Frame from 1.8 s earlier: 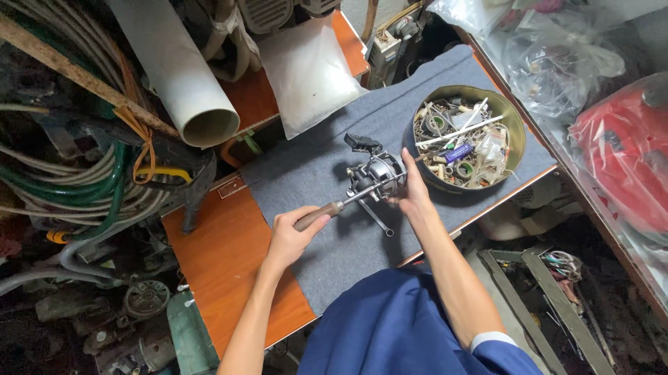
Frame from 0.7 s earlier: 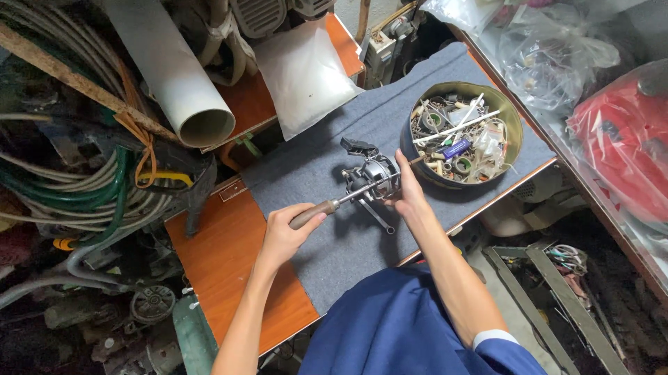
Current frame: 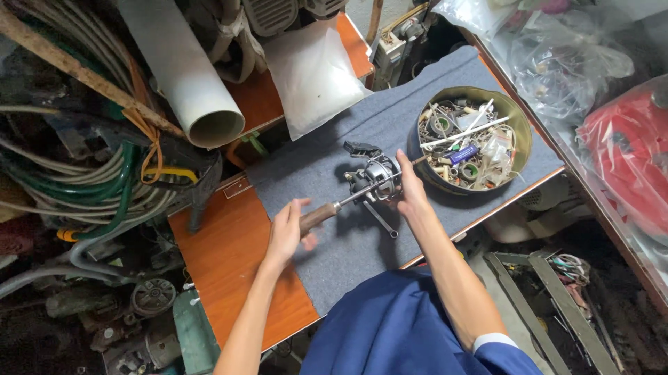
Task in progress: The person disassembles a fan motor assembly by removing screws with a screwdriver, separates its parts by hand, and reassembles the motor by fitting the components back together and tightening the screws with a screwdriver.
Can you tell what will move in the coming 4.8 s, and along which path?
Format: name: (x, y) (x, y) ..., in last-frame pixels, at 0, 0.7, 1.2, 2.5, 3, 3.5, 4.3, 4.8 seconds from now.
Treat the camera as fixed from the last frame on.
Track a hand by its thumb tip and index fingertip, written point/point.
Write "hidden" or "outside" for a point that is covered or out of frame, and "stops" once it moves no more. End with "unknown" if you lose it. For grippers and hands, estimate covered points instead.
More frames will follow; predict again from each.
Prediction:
wooden-handled screwdriver: (334, 207) (337, 205) (338, 206) (336, 218) (344, 214) (343, 211) (343, 204) (346, 188)
left hand: (301, 205)/(313, 202) (310, 213)/(318, 206) (310, 213)/(319, 207) (325, 234)/(324, 225) (336, 237)/(333, 227) (323, 221)/(339, 228) (324, 209)/(341, 224) (337, 203)/(335, 186)
right hand: (401, 152)/(388, 164) (401, 157)/(390, 167) (401, 158)/(392, 168) (394, 156)/(380, 173) (390, 161)/(378, 175) (378, 180)/(376, 171) (375, 179)/(379, 163) (377, 176)/(380, 164)

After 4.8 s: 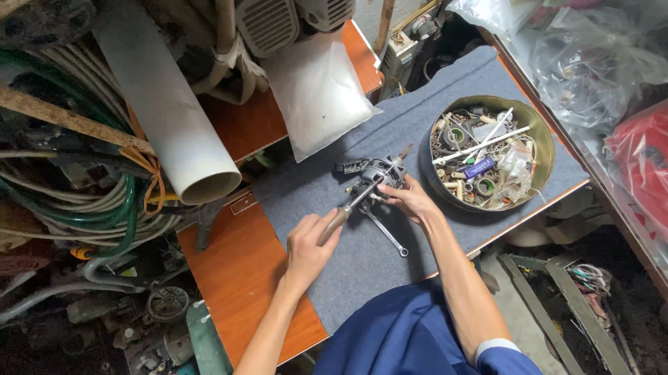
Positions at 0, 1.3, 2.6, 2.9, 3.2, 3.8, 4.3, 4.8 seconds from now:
wooden-handled screwdriver: (345, 211) (336, 209) (334, 218) (331, 216) (336, 217) (336, 217) (339, 218) (329, 212)
left hand: (337, 227)/(334, 209) (322, 219)/(323, 217) (327, 237)/(322, 223) (319, 222)/(323, 229) (329, 232)/(320, 225) (309, 228)/(323, 223) (326, 233)/(330, 223) (321, 230)/(301, 215)
right hand: (381, 188)/(384, 172) (374, 193)/(380, 177) (371, 198)/(377, 179) (372, 198)/(380, 176) (372, 198)/(379, 176) (372, 198)/(378, 176) (372, 197)/(379, 176) (374, 202)/(383, 180)

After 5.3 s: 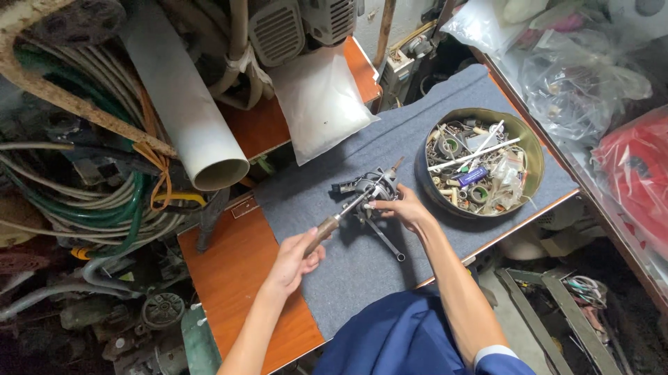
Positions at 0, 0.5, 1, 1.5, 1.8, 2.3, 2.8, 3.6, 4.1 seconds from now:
wooden-handled screwdriver: (336, 219) (341, 219) (340, 223) (339, 218) (337, 223) (343, 217) (352, 215) (350, 219) (342, 213)
left hand: (315, 232)/(329, 236) (329, 236)/(322, 222) (323, 230)/(341, 243) (331, 239)/(328, 226) (324, 232)/(326, 232) (319, 230)/(340, 236) (344, 242)/(342, 218) (339, 230)/(352, 234) (338, 228)/(331, 210)
right hand: (373, 206)/(380, 188) (375, 204)/(377, 186) (379, 185)/(375, 185) (377, 183)/(374, 181) (376, 184)/(389, 181) (383, 175)/(381, 177) (383, 171)/(379, 174) (387, 164)/(382, 171) (382, 162)/(386, 170)

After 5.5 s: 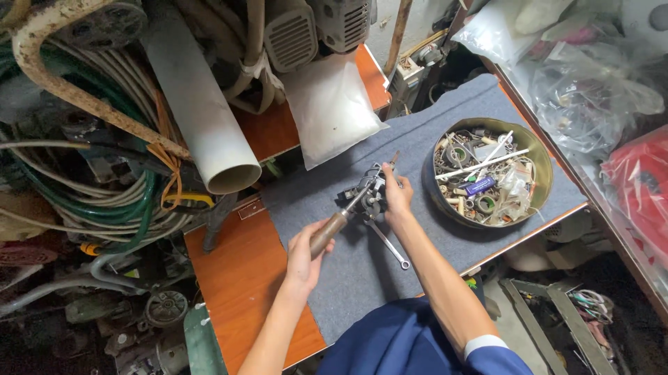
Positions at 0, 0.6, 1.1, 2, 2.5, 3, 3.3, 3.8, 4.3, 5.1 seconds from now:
left hand: (318, 223)/(332, 221) (345, 241)/(335, 217) (320, 227)/(336, 223) (326, 228)/(347, 232) (344, 249)/(347, 232) (327, 235)/(332, 231) (341, 249)/(350, 232) (332, 232)/(349, 240) (340, 236)/(335, 216) (338, 243)/(345, 220)

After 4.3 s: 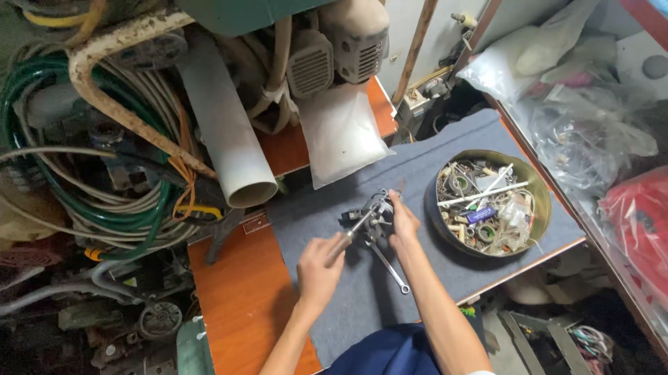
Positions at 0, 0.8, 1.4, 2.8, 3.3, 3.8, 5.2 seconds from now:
left hand: (341, 252)/(337, 232) (339, 258)/(347, 236) (312, 236)/(331, 241) (349, 256)/(343, 236) (331, 238)/(324, 228) (343, 252)/(340, 230) (348, 247)/(341, 228)
right hand: (390, 192)/(387, 197) (389, 193)/(385, 199) (388, 192)/(386, 194) (384, 185)/(383, 193) (386, 187)/(386, 197) (380, 183)/(381, 195) (388, 183)/(384, 193)

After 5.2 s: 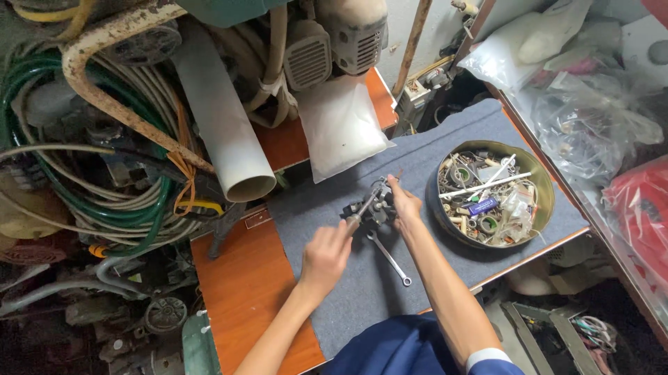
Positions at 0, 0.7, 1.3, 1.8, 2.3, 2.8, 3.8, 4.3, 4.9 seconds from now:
wooden-handled screwdriver: (355, 220) (350, 216) (349, 214) (348, 215) (354, 217) (355, 219) (352, 242) (335, 251) (326, 247)
metal fan motor assembly: (378, 206) (375, 203) (376, 200) (375, 203) (379, 202) (383, 206) (391, 226) (393, 219) (386, 213)
left hand: (349, 241)/(343, 221) (348, 237)/(339, 220) (333, 223)/(345, 229) (344, 233)/(346, 215) (336, 225)/(355, 233) (350, 240)/(345, 220) (348, 254)/(348, 249) (336, 267)/(326, 258) (382, 220)/(375, 208)
right hand: (390, 177)/(386, 187) (384, 173)/(383, 183) (384, 170)/(385, 181) (380, 173)/(384, 185) (386, 171)/(385, 182) (389, 175)/(385, 186) (395, 205)/(400, 211) (409, 200)/(400, 207) (400, 198)/(390, 201)

